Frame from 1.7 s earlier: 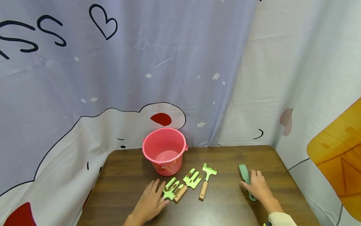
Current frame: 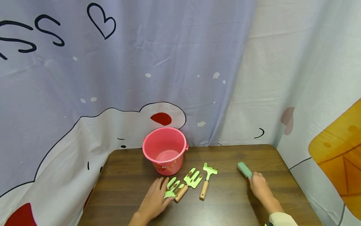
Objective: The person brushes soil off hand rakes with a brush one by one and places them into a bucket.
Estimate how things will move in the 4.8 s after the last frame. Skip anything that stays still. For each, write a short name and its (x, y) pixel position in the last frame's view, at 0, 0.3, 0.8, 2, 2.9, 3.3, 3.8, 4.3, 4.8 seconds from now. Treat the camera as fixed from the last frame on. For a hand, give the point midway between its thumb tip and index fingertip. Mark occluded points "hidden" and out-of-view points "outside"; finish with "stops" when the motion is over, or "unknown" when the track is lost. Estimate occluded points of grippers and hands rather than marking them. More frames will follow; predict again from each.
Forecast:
green three-pronged hand rake with wooden handle: (168, 195) (168, 195) (168, 195) (167, 195) (164, 194) (161, 192) (161, 188) (167, 185) (173, 179)
left hand: (170, 186) (166, 185) (163, 188) (166, 196) (161, 196) (157, 193) (157, 189) (163, 186) (168, 181)

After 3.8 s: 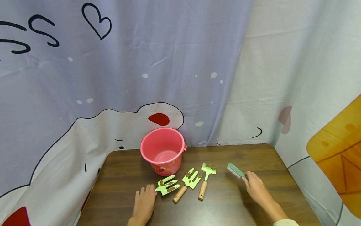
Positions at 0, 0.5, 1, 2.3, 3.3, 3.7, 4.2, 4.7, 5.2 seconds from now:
green scrub brush: (240, 174) (240, 174) (240, 174) (230, 173) (221, 171) (219, 169) (215, 169) stops
green three-pronged hand rake with wooden handle: (160, 189) (166, 186) (172, 180) (188, 174) (196, 168) stops
left hand: (156, 190) (161, 187) (167, 182) (182, 175) (188, 168) (190, 166) stops
right hand: (242, 176) (242, 176) (241, 176) (230, 174) (222, 171) (220, 170) (216, 171) stops

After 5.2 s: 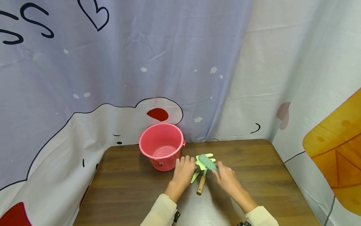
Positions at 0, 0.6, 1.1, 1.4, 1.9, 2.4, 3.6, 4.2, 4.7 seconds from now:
green scrub brush: (212, 166) (214, 167) (218, 165) (219, 164) (212, 167) (211, 168) (214, 166) (222, 163) (215, 166)
right hand: (213, 168) (215, 168) (219, 167) (219, 166) (213, 169) (213, 170) (216, 168) (223, 164) (216, 167)

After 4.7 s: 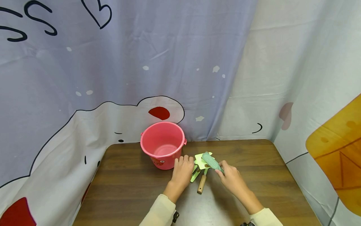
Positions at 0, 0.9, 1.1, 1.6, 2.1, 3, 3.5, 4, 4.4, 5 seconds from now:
green scrub brush: (215, 165) (212, 167) (213, 167) (217, 165) (222, 163) (211, 169) (215, 167) (222, 165) (224, 162) (213, 167)
right hand: (217, 167) (213, 170) (215, 169) (219, 168) (223, 165) (212, 171) (217, 169) (222, 167) (224, 164) (214, 169)

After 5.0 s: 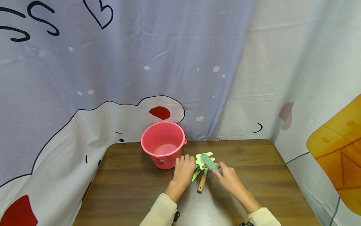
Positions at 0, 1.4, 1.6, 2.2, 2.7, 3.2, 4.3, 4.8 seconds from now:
green scrub brush: (213, 166) (226, 162) (224, 161) (212, 167) (217, 166) (223, 165) (210, 163) (214, 161)
right hand: (214, 169) (227, 164) (224, 163) (213, 169) (218, 169) (223, 167) (211, 165) (215, 163)

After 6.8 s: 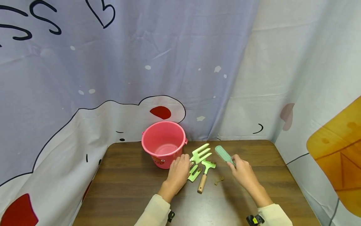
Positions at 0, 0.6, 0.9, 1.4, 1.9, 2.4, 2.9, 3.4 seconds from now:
green scrub brush: (228, 158) (222, 158) (214, 160) (211, 160) (218, 157) (224, 156) (215, 159) (210, 162)
right hand: (229, 160) (223, 160) (215, 162) (213, 162) (219, 159) (225, 158) (217, 161) (212, 166)

